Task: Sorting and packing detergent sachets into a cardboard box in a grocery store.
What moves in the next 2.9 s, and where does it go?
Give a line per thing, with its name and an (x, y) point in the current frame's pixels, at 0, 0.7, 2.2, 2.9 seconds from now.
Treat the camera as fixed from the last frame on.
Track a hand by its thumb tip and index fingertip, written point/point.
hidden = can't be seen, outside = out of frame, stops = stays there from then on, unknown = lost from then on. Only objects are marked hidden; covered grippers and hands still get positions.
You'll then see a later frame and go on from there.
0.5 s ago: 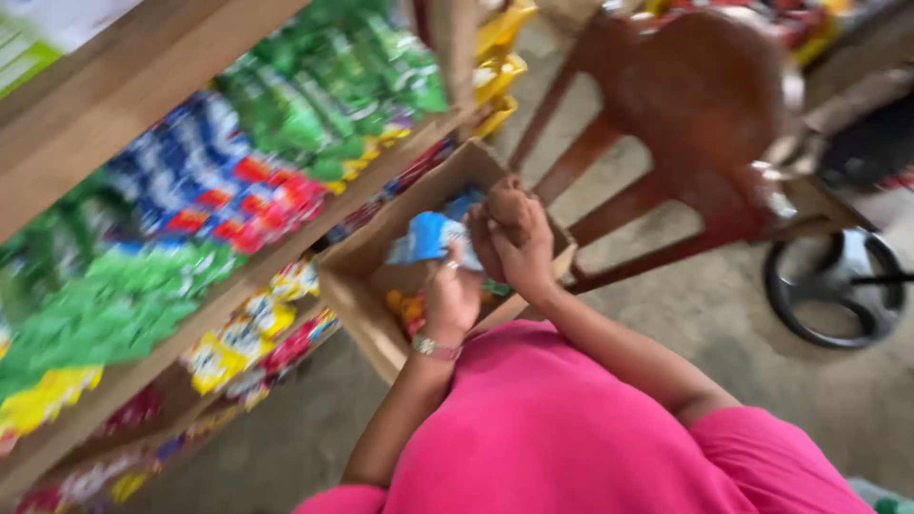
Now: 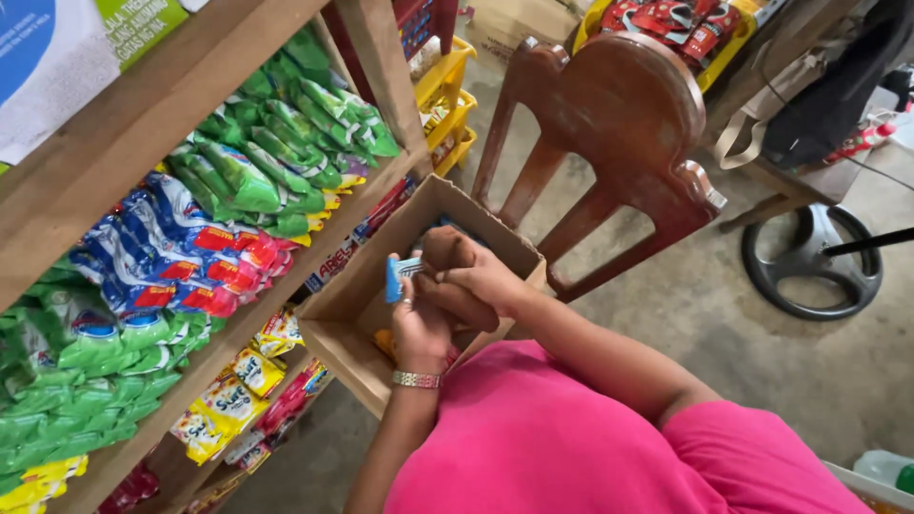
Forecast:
blue detergent sachet: (404, 276) hidden (441, 315) (431, 304)
brown cloth: (454, 276) (416, 307) (417, 229) (466, 258)
left hand: (399, 275)/(397, 258) (404, 287)/(437, 279) (448, 360)/(445, 355) (477, 361)/(444, 344)
right hand: (429, 276)/(434, 255) (425, 327)/(405, 301) (415, 264)/(408, 239) (478, 260)/(469, 283)

